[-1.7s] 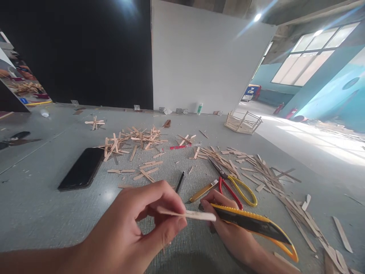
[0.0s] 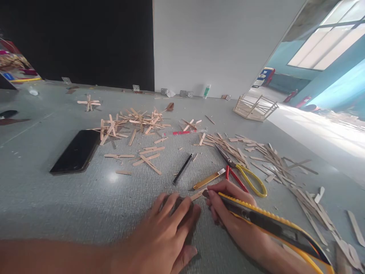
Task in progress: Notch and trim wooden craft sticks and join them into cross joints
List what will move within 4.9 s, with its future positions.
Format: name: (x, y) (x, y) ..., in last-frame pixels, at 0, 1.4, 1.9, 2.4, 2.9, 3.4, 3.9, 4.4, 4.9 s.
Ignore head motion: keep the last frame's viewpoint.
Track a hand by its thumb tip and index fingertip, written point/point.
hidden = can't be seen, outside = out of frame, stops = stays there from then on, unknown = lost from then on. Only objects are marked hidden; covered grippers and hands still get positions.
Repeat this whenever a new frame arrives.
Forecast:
yellow and black utility knife: (273, 225) (257, 220) (256, 220) (254, 232) (257, 239) (257, 225) (254, 221) (259, 232) (262, 236)
wooden craft stick: (195, 197) (202, 219) (203, 218) (200, 212) stops
left hand: (195, 246)/(200, 210) (195, 268)/(209, 214) (195, 266)/(210, 214) (199, 267)/(213, 213) (194, 257)/(206, 216) (194, 259)/(208, 214) (193, 257)/(206, 213) (192, 257)/(205, 216) (191, 255)/(206, 215)
right hand: (208, 191)/(211, 202) (201, 199)/(206, 214) (199, 199)/(206, 213) (198, 198)/(211, 217) (199, 200)/(213, 218) (202, 198)/(213, 219) (200, 198)/(210, 216) (200, 199)/(215, 219) (200, 199)/(215, 220)

